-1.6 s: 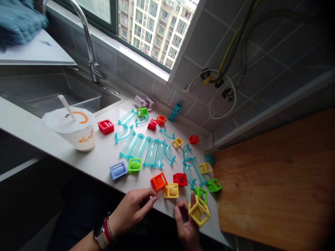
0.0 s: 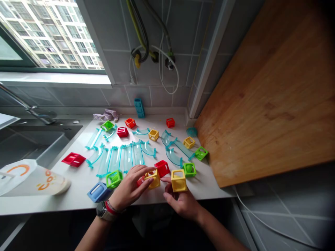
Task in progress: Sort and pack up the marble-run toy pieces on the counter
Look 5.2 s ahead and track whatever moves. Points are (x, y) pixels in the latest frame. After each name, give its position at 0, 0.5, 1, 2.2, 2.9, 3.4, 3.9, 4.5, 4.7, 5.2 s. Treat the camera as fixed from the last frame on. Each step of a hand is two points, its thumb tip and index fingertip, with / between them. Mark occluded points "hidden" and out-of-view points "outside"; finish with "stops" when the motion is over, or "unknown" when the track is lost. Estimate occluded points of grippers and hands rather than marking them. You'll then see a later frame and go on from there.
yellow cube block: (178, 181) (165, 177) (176, 173) (174, 180) (172, 183) (178, 175) (172, 183) (172, 189) (171, 189) (170, 182)
yellow cube block: (152, 179) (152, 180) (163, 176) (160, 186) (158, 189) (165, 178) (158, 186) (157, 190) stops
orange cube block: hidden hidden (151, 178) hidden hidden (150, 166) stops
left hand: (152, 178)/(157, 170) (150, 177)/(156, 170) (149, 177)/(151, 169) (165, 176)/(166, 165) (161, 172)/(163, 159) (153, 173)/(158, 162) (167, 195)/(167, 170) (168, 197)/(168, 176) (167, 195)/(164, 170) (157, 174)/(164, 170)
right hand: (166, 195)/(162, 181) (153, 192)/(149, 189) (161, 185)/(164, 194) (160, 196)/(159, 193) (161, 201)/(156, 196) (162, 188)/(162, 191) (159, 198)/(152, 190) (156, 202)/(150, 201) (156, 201)/(148, 200) (159, 200)/(153, 195)

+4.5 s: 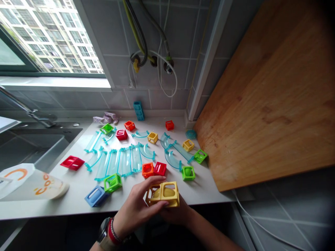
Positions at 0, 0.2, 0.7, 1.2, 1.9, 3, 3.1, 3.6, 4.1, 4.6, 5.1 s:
yellow cube block: (170, 194) (169, 193) (169, 187) (172, 181) (170, 182) (166, 188) (165, 188) (165, 186) (163, 187) (162, 187) (171, 179)
yellow cube block: (154, 195) (154, 194) (156, 195) (159, 187) (158, 189) (152, 193) (152, 193) (152, 193) (150, 194) (150, 195) (158, 184)
yellow cube block: (188, 145) (188, 145) (188, 145) (188, 145) (188, 145) (188, 145) (188, 145) (188, 145) (188, 145) (189, 144) (146, 143)
left hand: (166, 202)/(165, 180) (164, 201)/(162, 174) (154, 179)/(162, 174) (153, 181)/(162, 174) (150, 184)/(163, 176) (159, 192)/(161, 188) (159, 192)/(161, 187) (153, 194)/(156, 185) (173, 165)/(177, 161) (194, 145)/(191, 139) (144, 142)/(146, 135)
right hand: (153, 207)/(147, 206) (153, 206)/(145, 205) (157, 205)/(151, 200) (156, 195)/(157, 197) (157, 196)/(158, 199) (154, 205)/(146, 198) (154, 205)/(146, 197) (155, 205)/(147, 201) (154, 203)/(151, 202) (154, 203)/(152, 203) (154, 200)/(158, 200)

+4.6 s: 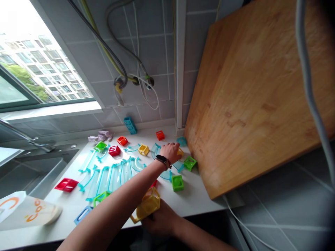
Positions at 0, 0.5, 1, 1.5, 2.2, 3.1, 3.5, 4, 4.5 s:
yellow cube block: (152, 201) (159, 191) (153, 195) (157, 195) (160, 195) (159, 200) (159, 203) (159, 200) (172, 185)
yellow cube block: (139, 211) (145, 198) (140, 200) (144, 196) (147, 196) (141, 199) (140, 204) (143, 198) (158, 183)
yellow cube block: (179, 153) (128, 159) (129, 220) (133, 215) (140, 217) (137, 221) (133, 227) (140, 219) (154, 201)
left hand: (183, 153)/(180, 147) (124, 158)/(128, 151) (121, 217)/(124, 197) (129, 213)/(128, 194) (137, 213)/(138, 196) (136, 208)/(142, 190) (133, 217)/(142, 195) (133, 206)/(142, 192) (122, 207)/(138, 196)
right hand: (142, 219)/(141, 220) (141, 216)/(146, 215) (138, 225)/(135, 221) (134, 222)/(144, 231) (135, 218)/(147, 232) unknown

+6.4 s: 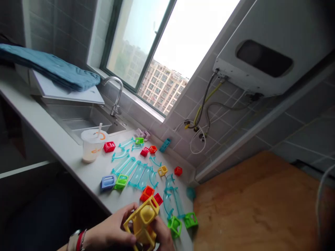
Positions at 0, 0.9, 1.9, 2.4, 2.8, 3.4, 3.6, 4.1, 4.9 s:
yellow cube block: (149, 211) (132, 153) (150, 155) (151, 156) (152, 156) (158, 156) (163, 160) (168, 162) (169, 162)
yellow cube block: (137, 224) (137, 156) (150, 163) (151, 164) (151, 164) (156, 166) (161, 169) (165, 171) (166, 171)
yellow cube block: (146, 239) (147, 160) (159, 161) (160, 162) (160, 163) (165, 166) (170, 171) (174, 172) (175, 174)
yellow cube block: (163, 171) hidden (174, 179) (180, 181) (186, 167) (183, 162) (182, 166) (195, 173) (194, 171)
left hand: (133, 244)/(143, 218) (140, 167)/(143, 153) (156, 161)/(156, 158) (158, 163)/(156, 156) (158, 160)/(156, 156) (164, 163)/(164, 157) (167, 167)/(169, 161) (173, 167)/(173, 162) (174, 167)/(172, 168)
right hand: (137, 246)/(141, 216) (165, 172)/(166, 171) (174, 172)/(172, 175) (176, 174)/(181, 179) (185, 162)/(188, 165) (185, 157)/(185, 159) (184, 161)/(184, 158) (197, 169)/(195, 169) (196, 168)/(195, 169)

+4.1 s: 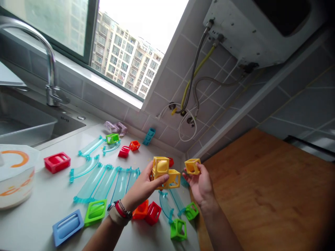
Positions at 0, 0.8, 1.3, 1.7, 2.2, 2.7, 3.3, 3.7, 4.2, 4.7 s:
yellow cube block: (161, 167) (163, 165) (163, 165) (165, 166) (163, 165) (166, 173) (166, 175) (166, 176) (172, 182) (171, 186)
yellow cube block: (160, 181) (161, 179) (161, 180) (164, 182) (162, 181) (163, 190) (163, 192) (164, 193) (169, 203) (171, 210)
yellow cube block: (173, 179) (173, 180) (174, 181) (177, 185) (176, 182) (176, 194) (175, 195) (176, 197) (186, 205) (189, 211)
yellow cube block: (193, 167) (194, 166) (186, 169) (180, 169) (176, 166) (178, 177) (178, 178) (178, 180) (187, 185) (188, 187)
left hand: (171, 175)/(168, 164) (171, 172)/(167, 170) (171, 173)/(168, 171) (173, 176)/(171, 170) (173, 172)/(168, 165) (169, 170)/(169, 166) (173, 170)/(171, 167) (174, 172)/(172, 168) (155, 182)/(170, 157) (147, 191)/(168, 157)
right hand: (196, 163)/(193, 163) (198, 166)/(195, 164) (187, 170)/(186, 163) (182, 171)/(181, 163) (173, 190)/(187, 157) (165, 209)/(180, 167) (166, 207)/(177, 170) (166, 208)/(177, 172) (172, 232)/(196, 167) (208, 210)/(192, 166)

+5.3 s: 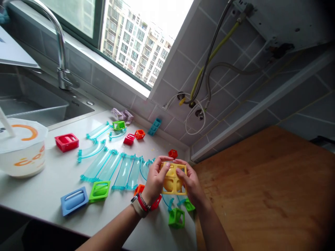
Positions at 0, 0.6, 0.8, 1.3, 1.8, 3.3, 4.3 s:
yellow cube block: (168, 170) (163, 137) (166, 136) (164, 137) (165, 136) (166, 136) (174, 137)
yellow cube block: (167, 185) (166, 144) (164, 140) (163, 140) (164, 140) (164, 140) (171, 143)
yellow cube block: (180, 186) (172, 141) (170, 143) (168, 141) (168, 142) (169, 141) (176, 146)
yellow cube block: (180, 171) (170, 134) (171, 136) (168, 136) (169, 136) (169, 137) (179, 140)
left hand: (171, 164)/(172, 160) (159, 158)/(163, 155) (168, 169)/(171, 170) (167, 167)/(170, 169) (168, 170)/(170, 171) (172, 177)/(173, 176) (161, 181)/(167, 175)
right hand: (177, 169)/(175, 161) (170, 142)/(175, 136) (170, 137)/(173, 134) (168, 141)/(171, 134) (169, 140)/(171, 135) (169, 139)/(171, 135) (162, 195)/(168, 187)

